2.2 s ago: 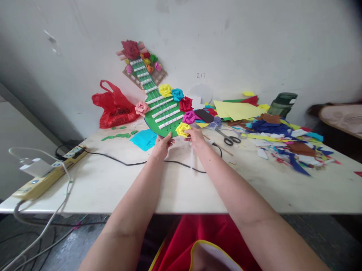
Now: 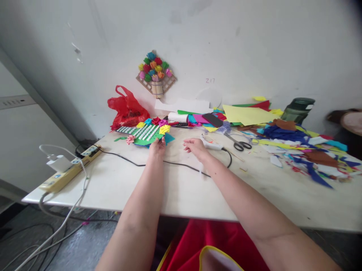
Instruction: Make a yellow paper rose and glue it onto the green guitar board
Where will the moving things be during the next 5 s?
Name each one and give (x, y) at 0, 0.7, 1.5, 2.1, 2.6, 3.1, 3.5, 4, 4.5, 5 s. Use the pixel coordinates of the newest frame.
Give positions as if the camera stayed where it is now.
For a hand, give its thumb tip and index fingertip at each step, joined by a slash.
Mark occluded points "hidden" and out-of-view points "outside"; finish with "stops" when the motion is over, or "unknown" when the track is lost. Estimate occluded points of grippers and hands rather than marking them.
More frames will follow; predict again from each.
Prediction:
green guitar board with paper roses: (144, 133) (137, 128) (128, 133) (129, 130) (137, 131) (140, 136) stops
stack of blue paper squares: (165, 140) (165, 140) (158, 139) (162, 137) (175, 144) (178, 144) (178, 144) (180, 144) stops
left hand: (158, 139)/(158, 136) (154, 136)/(154, 134) (146, 137)/(146, 135) (146, 135)/(146, 133) (154, 137)/(153, 135) (156, 140)/(154, 137) (156, 137)/(156, 138) (160, 139)/(164, 138) (174, 135)/(174, 138) (180, 145)/(181, 141)
right hand: (184, 144)/(183, 143) (174, 147)/(170, 146) (158, 144)/(156, 145) (169, 137)/(169, 139) (187, 148)/(183, 150) (189, 148)/(184, 144) (189, 147)/(185, 145) (191, 146)/(187, 144) (192, 146)/(187, 144) (192, 149)/(186, 148)

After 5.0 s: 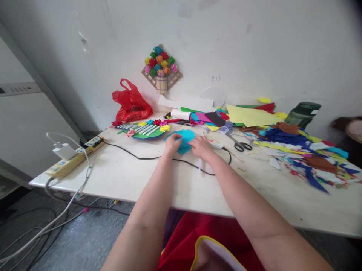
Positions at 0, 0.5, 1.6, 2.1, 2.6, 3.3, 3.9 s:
stack of blue paper squares: (183, 141) (183, 140) (183, 140) (182, 133) stops
left hand: (181, 142)/(182, 138) (177, 144)/(180, 139) (175, 139)/(176, 136) (171, 132)/(169, 129) unknown
right hand: (193, 146)/(187, 145) (187, 150)/(184, 150) (184, 154)/(180, 148) (188, 143)/(185, 134) (195, 132)/(192, 126) (203, 128)/(201, 125) (200, 131)/(201, 129)

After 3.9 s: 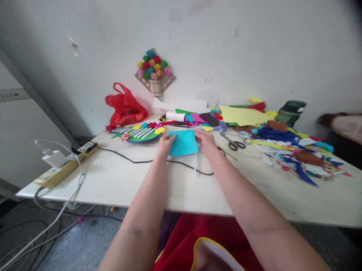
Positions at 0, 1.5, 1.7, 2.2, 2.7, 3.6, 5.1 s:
blue paper square: (183, 143) (189, 149) (189, 151) stops
left hand: (178, 135)/(176, 136) (184, 138)/(181, 143) (185, 139)/(182, 143) (186, 142)/(185, 142) (184, 142)/(186, 138) (184, 144)/(186, 140) (188, 146)/(189, 140)
right hand: (194, 132)/(195, 130) (193, 135)/(194, 139) (190, 143)/(193, 143) (192, 142)/(192, 141) (194, 141)/(191, 137) (194, 141)/(191, 139) (191, 138)/(195, 142)

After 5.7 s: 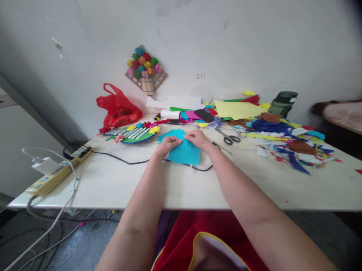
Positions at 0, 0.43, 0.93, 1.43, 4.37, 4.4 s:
blue paper square: (184, 151) (184, 152) (182, 142) (163, 128) (178, 130) (180, 130)
left hand: (185, 141)/(180, 145) (184, 141)/(179, 145) (179, 135)/(175, 139) (159, 128)/(160, 136) (169, 125)/(167, 131) (170, 126)/(169, 131)
right hand: (184, 137)/(188, 141) (183, 138)/(188, 142) (195, 128)/(195, 133) (204, 142)/(202, 138) unknown

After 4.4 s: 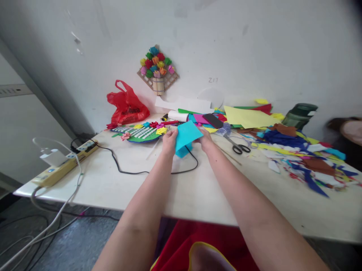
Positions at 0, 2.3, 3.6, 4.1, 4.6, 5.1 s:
stack of blue paper squares: (182, 151) (205, 142) (196, 137) stops
blue paper square: (188, 134) (191, 143) (194, 155) (195, 156) stops
left hand: (179, 129)/(176, 134) (182, 136)/(179, 138) (190, 138)/(188, 146) (195, 144)/(184, 149) (197, 146)/(189, 151) (197, 147)/(191, 149)

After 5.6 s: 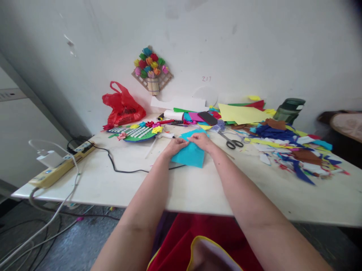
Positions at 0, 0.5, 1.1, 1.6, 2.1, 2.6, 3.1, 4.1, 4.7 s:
blue paper square: (189, 154) (189, 154) (189, 146) (187, 142) (188, 144) (189, 146) (189, 147) (191, 152) (190, 149)
left hand: (192, 143)/(186, 147) (192, 143)/(186, 147) (186, 137)/(182, 142) (183, 135)/(179, 140) (183, 137)/(179, 142) (183, 136)/(180, 142) (184, 136)/(179, 143) (188, 139)/(185, 145) (186, 136)/(185, 141)
right hand: (187, 138)/(192, 143) (186, 138)/(192, 143) (193, 130)/(193, 134) (190, 135)/(199, 138) (190, 138)/(200, 139) (189, 138)/(198, 140) (189, 138)/(199, 140) (189, 141)/(188, 134) (189, 138)/(190, 136)

